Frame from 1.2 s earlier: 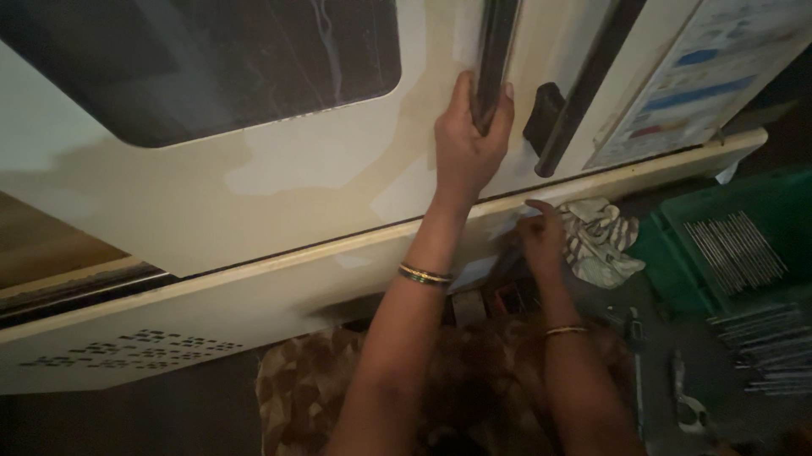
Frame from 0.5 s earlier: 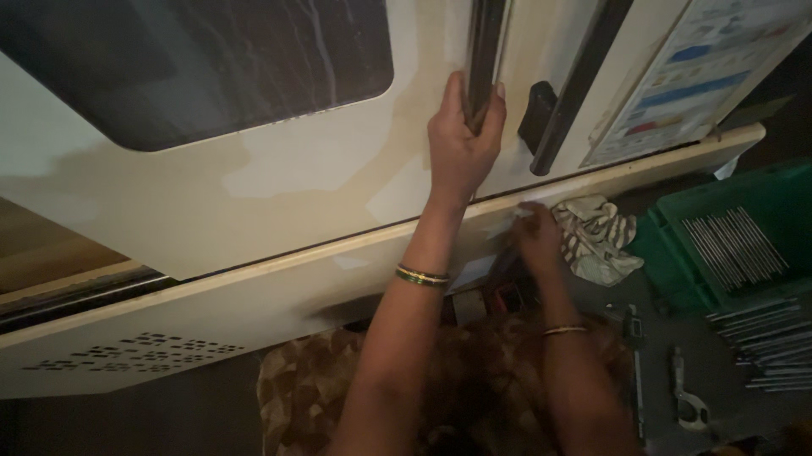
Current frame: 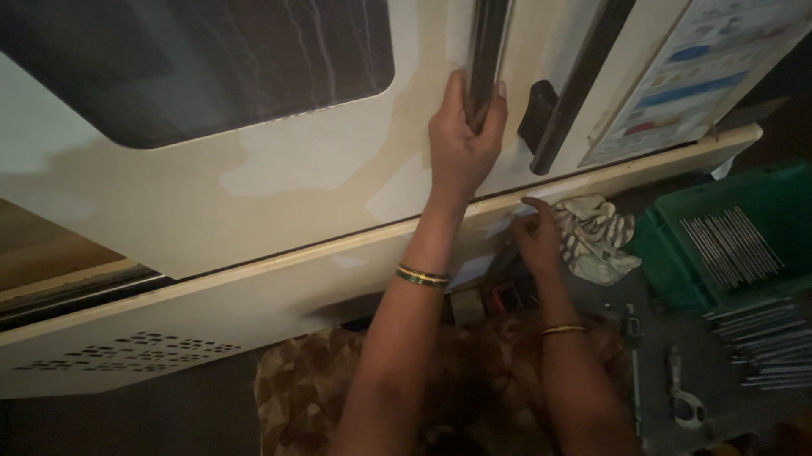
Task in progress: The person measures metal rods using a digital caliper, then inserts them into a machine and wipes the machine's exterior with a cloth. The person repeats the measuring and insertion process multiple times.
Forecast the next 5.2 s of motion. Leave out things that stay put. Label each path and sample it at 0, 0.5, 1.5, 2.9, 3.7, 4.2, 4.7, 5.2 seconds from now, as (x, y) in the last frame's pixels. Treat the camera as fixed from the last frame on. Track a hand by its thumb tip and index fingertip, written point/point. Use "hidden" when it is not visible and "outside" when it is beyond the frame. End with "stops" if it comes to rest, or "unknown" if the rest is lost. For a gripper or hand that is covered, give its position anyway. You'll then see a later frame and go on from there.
right hand: (513, 221)/(523, 203) (520, 220)/(530, 201) (515, 220)/(527, 200) (507, 229)/(514, 214) (514, 223)/(527, 198) (499, 233)/(513, 224) (501, 228)/(509, 228) (509, 222)/(506, 224)

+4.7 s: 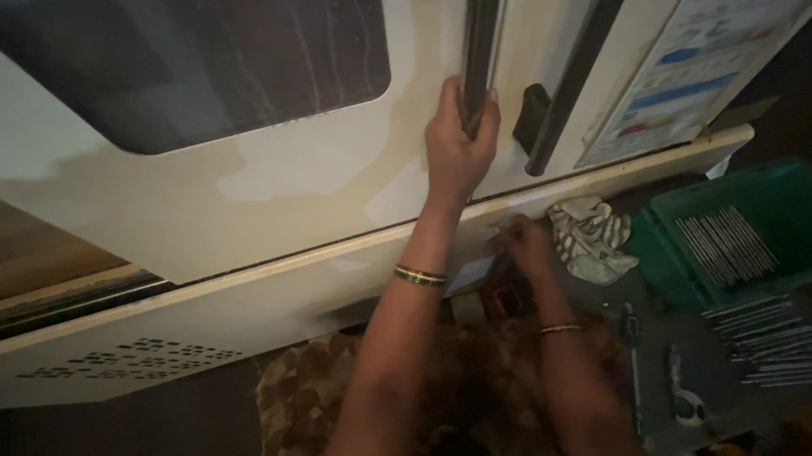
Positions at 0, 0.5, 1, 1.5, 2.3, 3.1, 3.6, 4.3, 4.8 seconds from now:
left hand: (493, 94)/(478, 90) (492, 96)/(479, 95) (492, 96)/(477, 96) (494, 97)/(481, 99) (499, 99)/(488, 99) stops
right hand: (499, 231)/(507, 230) (506, 225)/(503, 227) (512, 228)/(512, 226) (551, 228)/(574, 216) (573, 227)/(576, 232) (577, 229)/(596, 223) (573, 227)/(590, 224) (571, 226)/(601, 209) (537, 251)/(548, 234)

